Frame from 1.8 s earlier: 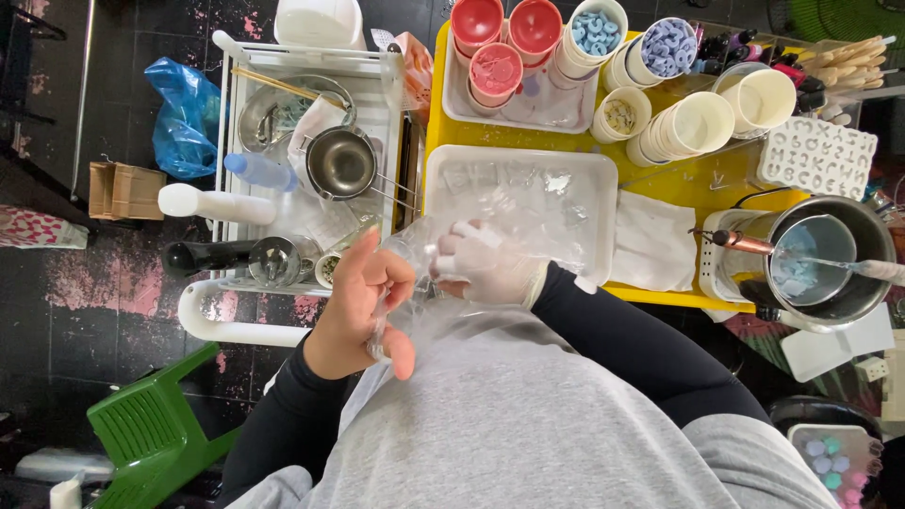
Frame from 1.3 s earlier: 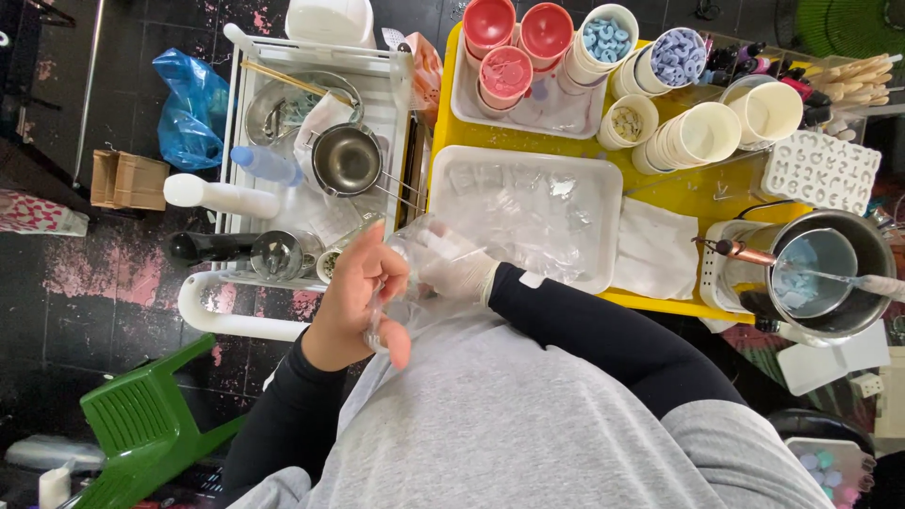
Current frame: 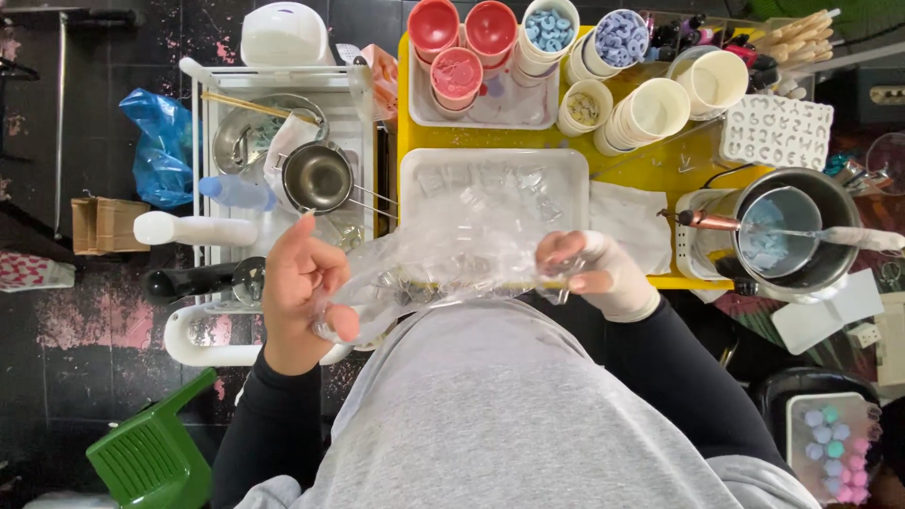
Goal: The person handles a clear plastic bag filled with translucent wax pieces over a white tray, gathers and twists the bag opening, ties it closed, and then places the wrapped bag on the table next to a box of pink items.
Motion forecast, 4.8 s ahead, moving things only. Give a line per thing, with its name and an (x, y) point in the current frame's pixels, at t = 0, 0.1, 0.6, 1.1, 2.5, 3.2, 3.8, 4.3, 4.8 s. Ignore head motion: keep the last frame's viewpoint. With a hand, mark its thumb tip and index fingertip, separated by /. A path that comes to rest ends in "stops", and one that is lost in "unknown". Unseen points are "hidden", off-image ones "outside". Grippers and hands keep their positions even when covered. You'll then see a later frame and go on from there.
clear plastic bag: (438, 262) (444, 257) (463, 259) (455, 260) (453, 251) (419, 258) (412, 268) (408, 270) (400, 261)
small clear plastic cup: (557, 274) (587, 257) (568, 254) (573, 227) (556, 212) hidden hidden hidden hidden
left hand: (353, 339)/(305, 216) (350, 336)/(303, 212) (369, 330)/(336, 223) (369, 321)/(342, 236) (378, 307)/(349, 234) (387, 393)/(406, 287) (382, 405)/(389, 299) (376, 393)/(376, 289) (389, 347)/(385, 278)
right hand: (567, 290)/(553, 267) (587, 267)/(582, 248) (558, 262)/(570, 248) (576, 233)/(586, 209) (560, 223)/(554, 209) (463, 283)/(444, 272) (433, 280)/(419, 269) (413, 293)/(398, 268) (439, 292)/(423, 266)

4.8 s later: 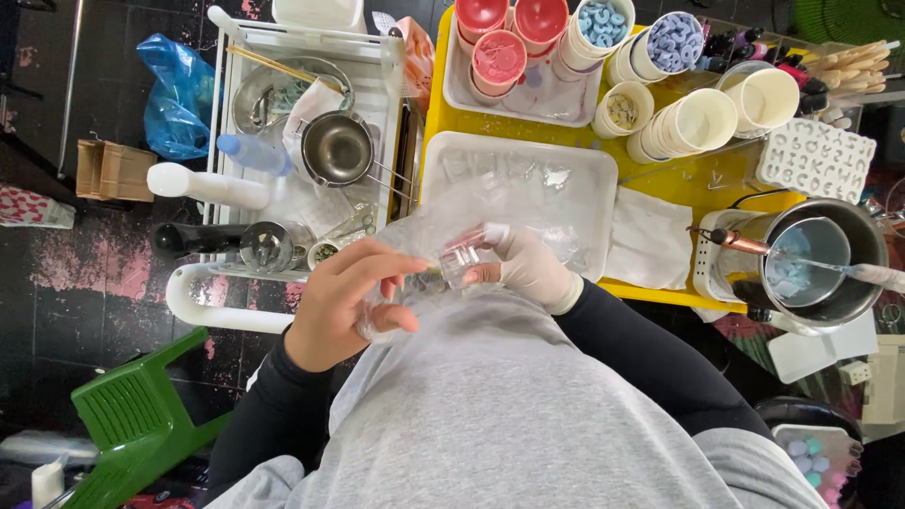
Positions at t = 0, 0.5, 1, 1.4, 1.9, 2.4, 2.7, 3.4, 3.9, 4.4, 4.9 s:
clear plastic bag: (438, 247) (454, 244) (459, 242) (459, 242) (457, 251) (460, 254) (480, 253) (481, 254) (443, 247) (447, 248) (488, 252)
small clear plastic cup: (460, 263) (466, 279) (507, 249) (485, 243) (477, 264) (499, 274) (607, 227) hidden hidden hidden hidden
small clear plastic cup: hidden hidden hidden hidden hidden hidden hidden hidden hidden (426, 265) (598, 223)
left hand: (419, 335)/(421, 263) (457, 302)/(455, 249) (458, 301)/(452, 249) (474, 298)/(465, 251) (413, 364)/(409, 263) (408, 388)/(424, 295) (403, 384)/(423, 295) (405, 384)/(428, 294) (418, 397)/(441, 302) (407, 380)/(428, 291) (394, 361)/(412, 279)
right hand: (465, 283)/(451, 255) (474, 290)/(461, 261) (509, 262)/(518, 245) (494, 256)/(469, 226) (468, 299)/(461, 264) (496, 286)/(484, 276) (591, 223)/(594, 208) (581, 212)/(589, 199) (400, 275)/(400, 268) (427, 274)/(432, 270) (602, 223)/(606, 220)

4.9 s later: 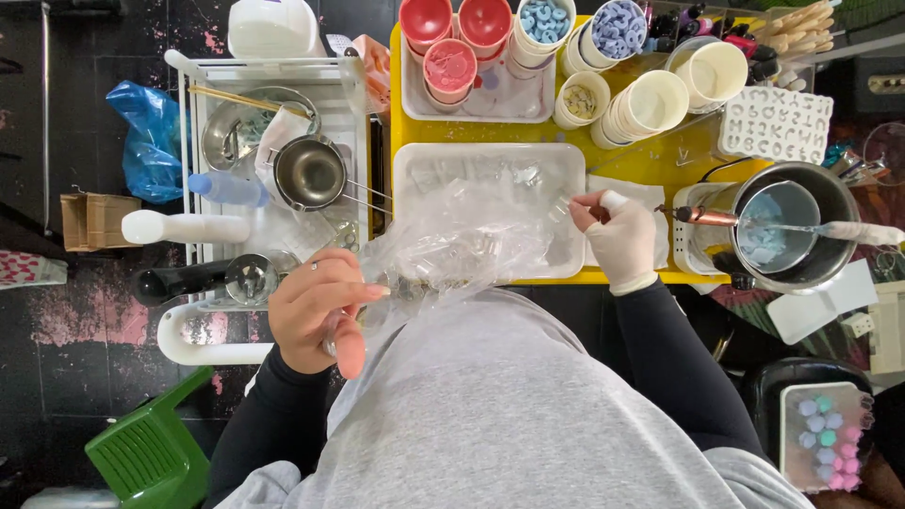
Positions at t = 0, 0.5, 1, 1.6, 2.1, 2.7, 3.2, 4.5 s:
clear plastic bag: (445, 252) (443, 249) (437, 251) (430, 256) (433, 255) (431, 261) (425, 258) (460, 258)
small clear plastic cup: hidden hidden hidden hidden hidden hidden (469, 253) (564, 250)
left hand: (361, 372)/(375, 288) (370, 364)/(380, 292) (379, 410)/(404, 322) (397, 398)/(413, 319) (387, 386)/(389, 302) (392, 399)/(409, 318) (392, 412)/(415, 328) (363, 371)/(373, 300)
right hand: (572, 209)/(576, 205) (553, 205)/(557, 202) (549, 199)/(554, 189) (436, 301)/(414, 273) (447, 307)/(417, 258) (449, 302)/(434, 273) (458, 262)/(464, 250) (555, 253)/(570, 246)

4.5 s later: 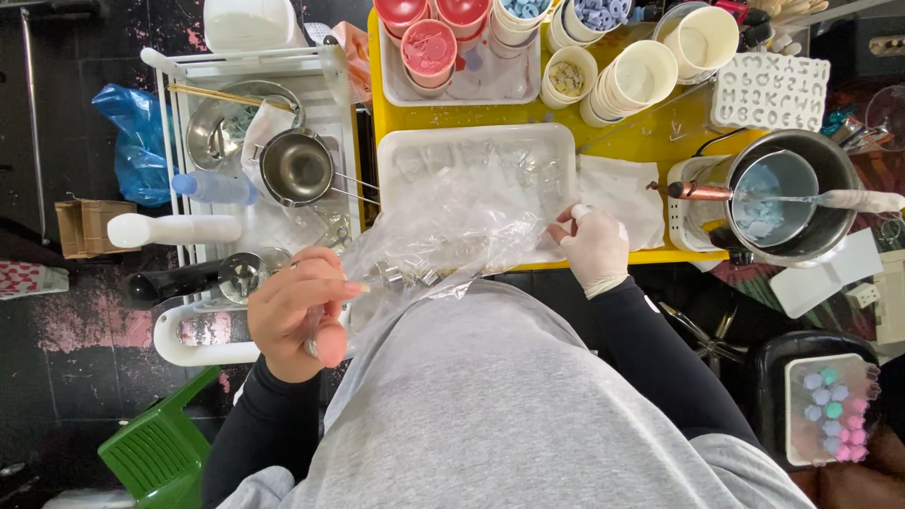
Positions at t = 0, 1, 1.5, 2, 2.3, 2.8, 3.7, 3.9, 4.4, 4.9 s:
clear plastic bag: (441, 238) (413, 236) (399, 236) (412, 236) (410, 237) (396, 236) (430, 239) stops
small clear plastic cup: hidden hidden hidden hidden hidden (480, 242) (540, 240) (540, 240) (545, 245) hidden
left hand: (344, 357)/(354, 285) (387, 370)/(391, 297) (373, 359)/(383, 289) (376, 356)/(388, 291) (382, 348)/(386, 296) (369, 335)/(374, 283) (284, 327)/(305, 269) (285, 328)/(306, 273) (319, 348)/(347, 291) (360, 297)/(355, 282)
right hand: (548, 233)/(563, 226) (467, 276)/(448, 240) (465, 262)/(467, 227) (453, 258)/(459, 245) (446, 256)/(439, 243) (458, 259)/(469, 243) (532, 242)/(542, 237) (535, 244)/(548, 235) (527, 261)/(554, 237) (519, 247)/(532, 238)

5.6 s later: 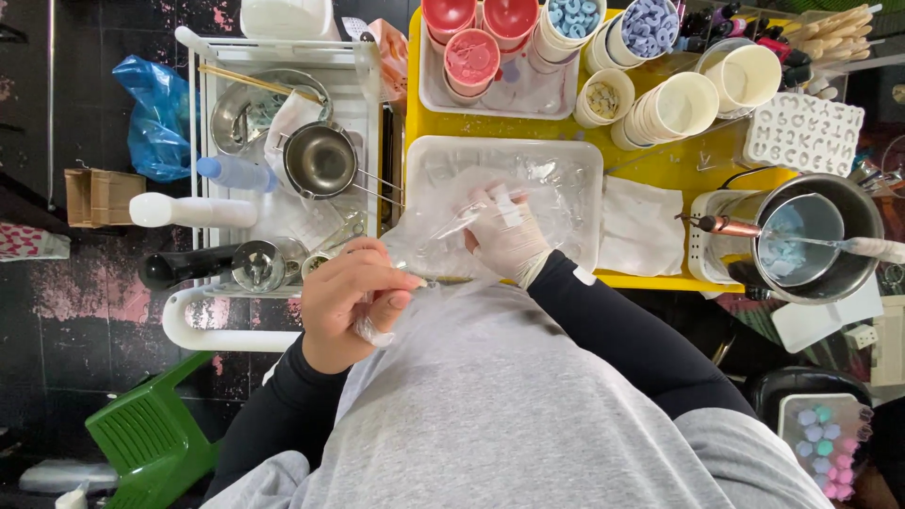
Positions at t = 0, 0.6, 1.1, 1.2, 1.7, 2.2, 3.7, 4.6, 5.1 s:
clear plastic bag: (450, 233) (453, 234) (455, 241) (459, 239) (464, 236) (455, 239) (467, 227) stops
left hand: (415, 295)/(408, 284) (434, 290)/(430, 276) (419, 287)/(413, 270) (421, 287)/(414, 272) (440, 297)/(436, 283) (438, 294)/(433, 283) (442, 263)/(436, 254) (453, 278)/(442, 247) (443, 254)/(434, 243)
right hand: (473, 237)/(458, 212) (475, 245)/(468, 220) (482, 228)/(484, 222) (495, 223)/(490, 221) (531, 233)/(517, 224) (470, 266)/(447, 247) (500, 285)/(479, 270) (473, 213)/(479, 187) (489, 213)/(488, 185)

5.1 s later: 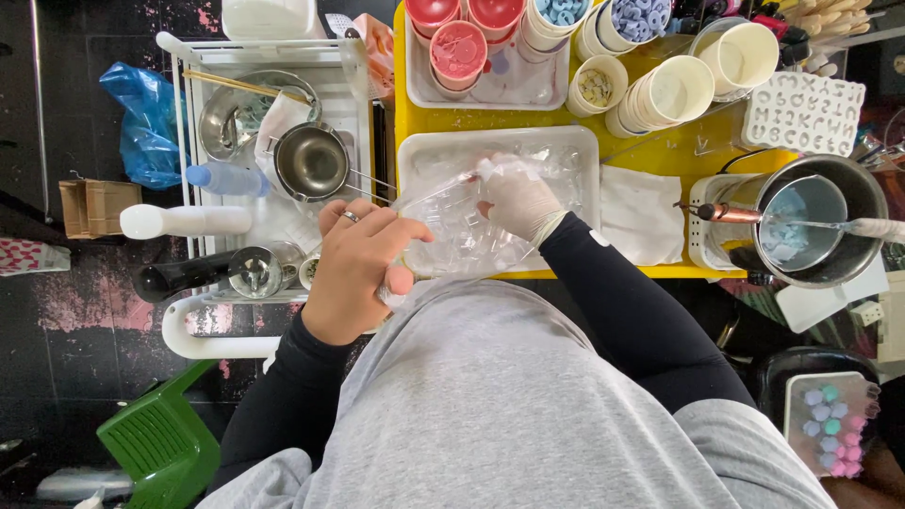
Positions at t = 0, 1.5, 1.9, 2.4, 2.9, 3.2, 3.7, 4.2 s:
clear plastic bag: (464, 219) (479, 215) (484, 216) (487, 217) (489, 216) (487, 219) (475, 223) (458, 233)
left hand: (431, 252)/(423, 240) (435, 283)/(442, 242) (449, 282)/(451, 244) (454, 299)/(461, 250) (453, 301)/(460, 254) (452, 301)/(458, 255) (449, 300)/(449, 257) (455, 326)/(457, 277)
right hand: (483, 207)/(481, 178) (520, 192)/(517, 183) (522, 216)/(541, 219) (519, 256)/(524, 211) (519, 224)/(539, 222) (516, 233)/(527, 230) (486, 253)/(493, 226) (485, 275)/(483, 264)

